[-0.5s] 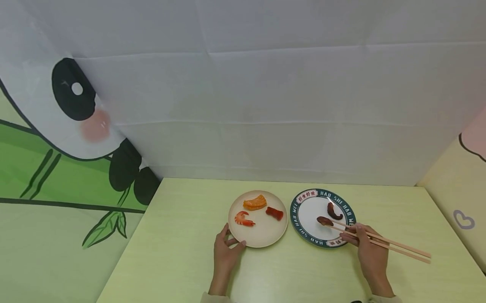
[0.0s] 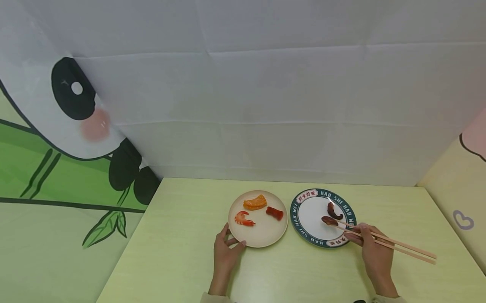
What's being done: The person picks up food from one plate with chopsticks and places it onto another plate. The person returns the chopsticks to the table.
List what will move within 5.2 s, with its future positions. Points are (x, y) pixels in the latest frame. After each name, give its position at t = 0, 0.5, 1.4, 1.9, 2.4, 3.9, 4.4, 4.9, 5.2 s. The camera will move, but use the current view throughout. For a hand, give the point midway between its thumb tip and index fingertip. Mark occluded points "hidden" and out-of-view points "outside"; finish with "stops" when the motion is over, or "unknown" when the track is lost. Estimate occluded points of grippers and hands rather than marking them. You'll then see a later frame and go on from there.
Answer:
pair of wooden chopsticks: (384, 241) (385, 240) (389, 241) (389, 242) (390, 242) (400, 245) (398, 244) (388, 241) (384, 239)
right hand: (350, 223) (352, 223) (356, 224) (357, 224) (357, 224) (367, 225) (361, 222) (353, 220) (350, 220)

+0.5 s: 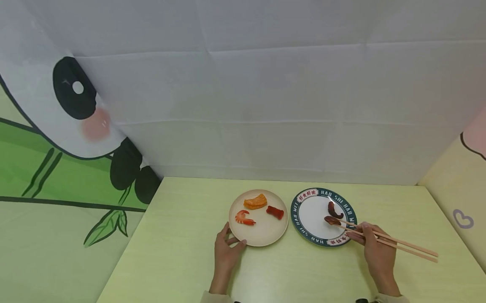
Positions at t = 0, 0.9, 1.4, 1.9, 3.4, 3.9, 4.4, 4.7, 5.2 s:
pair of wooden chopsticks: (386, 239) (389, 240) (389, 241) (390, 241) (400, 244) (399, 243) (388, 240) (384, 238) (378, 238)
right hand: (352, 222) (356, 223) (357, 223) (357, 223) (367, 224) (362, 221) (354, 219) (351, 219) (345, 219)

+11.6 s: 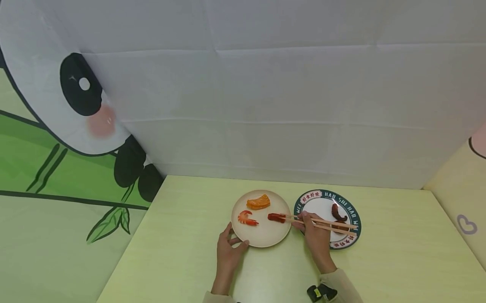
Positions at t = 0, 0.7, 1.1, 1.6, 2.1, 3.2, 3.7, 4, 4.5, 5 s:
pair of wooden chopsticks: (317, 223) (319, 225) (323, 227) (328, 227) (330, 226) (351, 229) (360, 232) (366, 234) (372, 235) (376, 236)
red rectangular meat piece: (276, 218) (279, 221) (280, 221) (282, 219) (283, 219) (299, 216) (307, 216) (311, 217) (318, 216) (321, 216)
right hand: (294, 213) (297, 215) (300, 215) (304, 215) (305, 214) (325, 215) (335, 216) (339, 216) (347, 217) (350, 217)

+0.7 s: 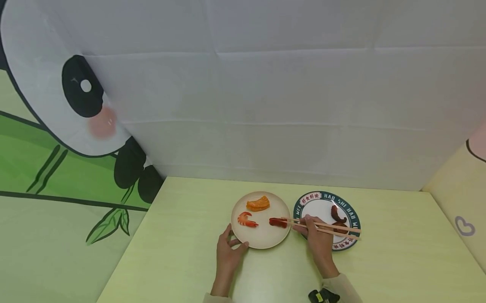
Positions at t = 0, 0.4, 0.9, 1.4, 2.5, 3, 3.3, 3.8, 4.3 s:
pair of wooden chopsticks: (319, 226) (323, 228) (328, 228) (329, 227) (350, 231) (360, 234) (365, 235) (372, 236) (375, 237)
red rectangular meat piece: (279, 222) (279, 222) (282, 220) (282, 220) (298, 217) (306, 218) (311, 218) (318, 218) (321, 217)
right hand: (296, 216) (299, 216) (303, 216) (305, 216) (324, 216) (334, 218) (339, 218) (346, 218) (350, 218)

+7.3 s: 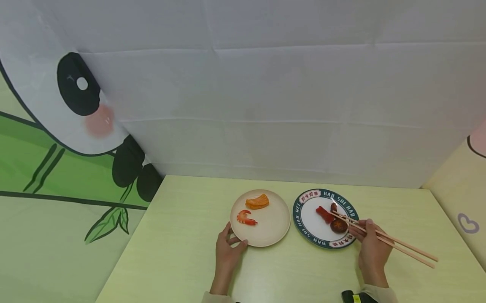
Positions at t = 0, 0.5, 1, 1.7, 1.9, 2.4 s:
pair of wooden chopsticks: (384, 237) (382, 237) (377, 237) (371, 236) (370, 236) (366, 235)
right hand: (356, 217) (354, 217) (350, 217) (344, 217) (342, 217) (338, 217)

